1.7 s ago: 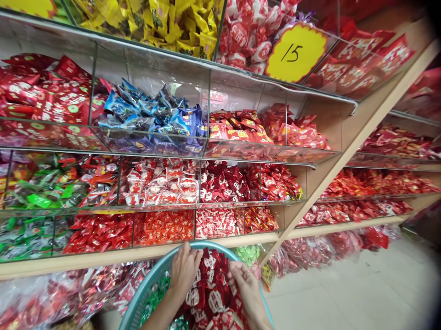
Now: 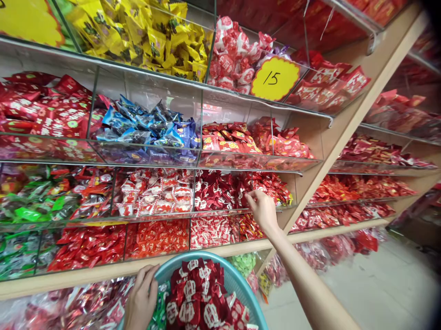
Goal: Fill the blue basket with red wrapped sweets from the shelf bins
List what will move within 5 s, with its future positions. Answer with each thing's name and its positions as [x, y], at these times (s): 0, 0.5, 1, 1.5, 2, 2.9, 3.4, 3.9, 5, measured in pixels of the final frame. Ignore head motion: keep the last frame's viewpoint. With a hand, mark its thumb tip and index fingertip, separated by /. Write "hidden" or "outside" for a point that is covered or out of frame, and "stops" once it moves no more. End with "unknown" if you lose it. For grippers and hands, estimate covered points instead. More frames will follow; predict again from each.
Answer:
dark red sweet with white print: hidden [212, 254] [209, 283] [204, 296] hidden hidden hidden hidden hidden
dark red wrapped sweet: hidden hidden hidden hidden hidden [222, 279] [229, 184] [234, 211] hidden
left hand: [155, 280]/[159, 267] [196, 248]/[198, 238] [200, 270]/[203, 274] [197, 283]/[198, 286] [195, 294]/[194, 295] unknown
right hand: [247, 195]/[247, 200] [227, 254]/[227, 258] [222, 278]/[226, 286] [217, 285]/[222, 295] outside [221, 281]/[219, 286] [229, 186]/[228, 187] [242, 218]/[238, 220] [208, 311]/[202, 290]

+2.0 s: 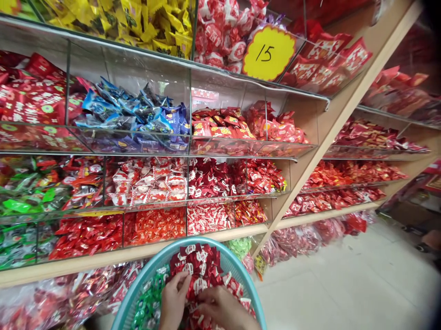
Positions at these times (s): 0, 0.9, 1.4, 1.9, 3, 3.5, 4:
dark red wrapped sweet: hidden [216, 261] [224, 173] [227, 198] hidden hidden hidden
red and white wrapped sweet: hidden hidden hidden hidden [201, 277] [145, 240] [160, 169]
right hand: [203, 309]/[202, 314] [216, 262]/[214, 267] [224, 175]/[223, 176] [235, 205]/[232, 207] [205, 289]/[199, 271] [207, 285]/[201, 271] [208, 288]/[205, 268]

